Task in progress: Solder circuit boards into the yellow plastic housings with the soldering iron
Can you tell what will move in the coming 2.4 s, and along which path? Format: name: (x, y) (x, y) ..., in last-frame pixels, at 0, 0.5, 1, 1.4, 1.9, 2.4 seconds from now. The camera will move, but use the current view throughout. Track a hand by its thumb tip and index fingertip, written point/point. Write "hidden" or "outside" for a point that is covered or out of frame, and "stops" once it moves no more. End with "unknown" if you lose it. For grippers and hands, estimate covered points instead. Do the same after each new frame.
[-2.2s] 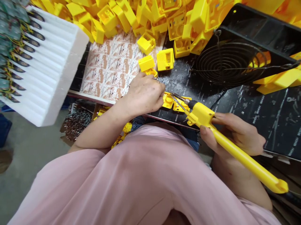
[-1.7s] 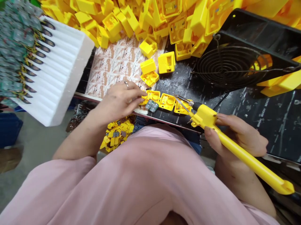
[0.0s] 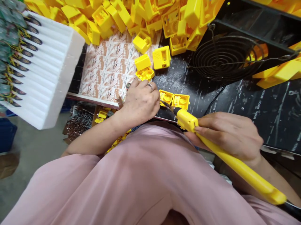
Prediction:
yellow soldering iron: (207, 139) (222, 131) (212, 119) (203, 109) (192, 97) (190, 95)
yellow housing with circuit board: (143, 94) (129, 96) (116, 98) hidden hidden hidden
yellow plastic housing: (166, 98) (166, 98) (147, 112) hidden hidden hidden
yellow plastic housing: (145, 74) (145, 74) (145, 74) (145, 74) (145, 74) (164, 101)
yellow plastic housing: (143, 62) (143, 62) (143, 62) (143, 62) (138, 81) (126, 83)
left hand: (157, 96)/(154, 100) (156, 96)/(154, 96) (142, 115)/(148, 109) (129, 86)/(128, 65) (145, 79)/(137, 72) (160, 102)/(170, 80)
right hand: (190, 133)/(199, 136) (199, 125)/(210, 118) unknown

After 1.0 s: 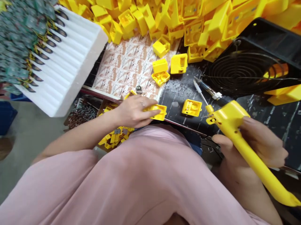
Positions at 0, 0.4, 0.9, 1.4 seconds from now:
yellow soldering iron: (225, 127) (218, 117) (205, 104) (203, 102)
yellow plastic housing: (161, 78) (161, 78) (161, 78) (175, 104)
yellow plastic housing: (160, 66) (160, 66) (152, 82) (141, 83)
left hand: (152, 116)/(159, 110) (144, 86)/(147, 67) (159, 81)/(151, 74) (171, 105)/(184, 85)

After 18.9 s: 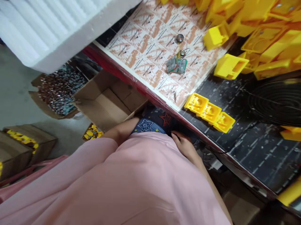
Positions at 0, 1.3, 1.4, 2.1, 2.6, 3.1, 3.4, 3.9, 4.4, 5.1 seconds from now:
yellow plastic housing: hidden hidden hidden hidden hidden hidden hidden outside (279, 168) (266, 178)
yellow plastic housing: hidden hidden hidden hidden hidden hidden hidden hidden (263, 133) (288, 151)
yellow plastic housing: hidden hidden hidden hidden hidden hidden hidden hidden (248, 124) (262, 128)
right hand: (171, 134)/(170, 132) (294, 183)/(283, 175) outside/(292, 185) unknown

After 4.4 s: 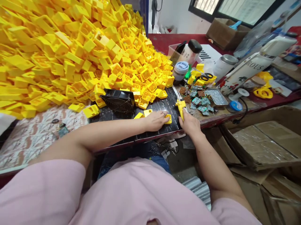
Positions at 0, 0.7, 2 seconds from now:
yellow soldering iron: (182, 108) (168, 107) (168, 107)
yellow plastic housing: (167, 119) (155, 133) (145, 122)
yellow plastic housing: (139, 116) (129, 118) hidden
yellow plastic housing: hidden (159, 96) (149, 100)
left hand: (162, 121)/(166, 119) (150, 138)/(155, 135) (135, 127)/(140, 121)
right hand: (180, 117)/(182, 110) (154, 101)/(156, 93) (144, 109)/(149, 91)

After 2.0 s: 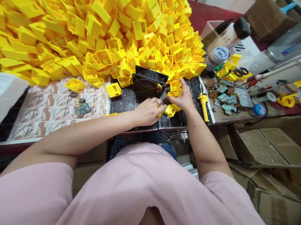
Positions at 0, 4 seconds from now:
left hand: (160, 114)/(164, 108) (134, 121)/(140, 113)
right hand: (167, 97)/(177, 77) (181, 51)/(189, 31)

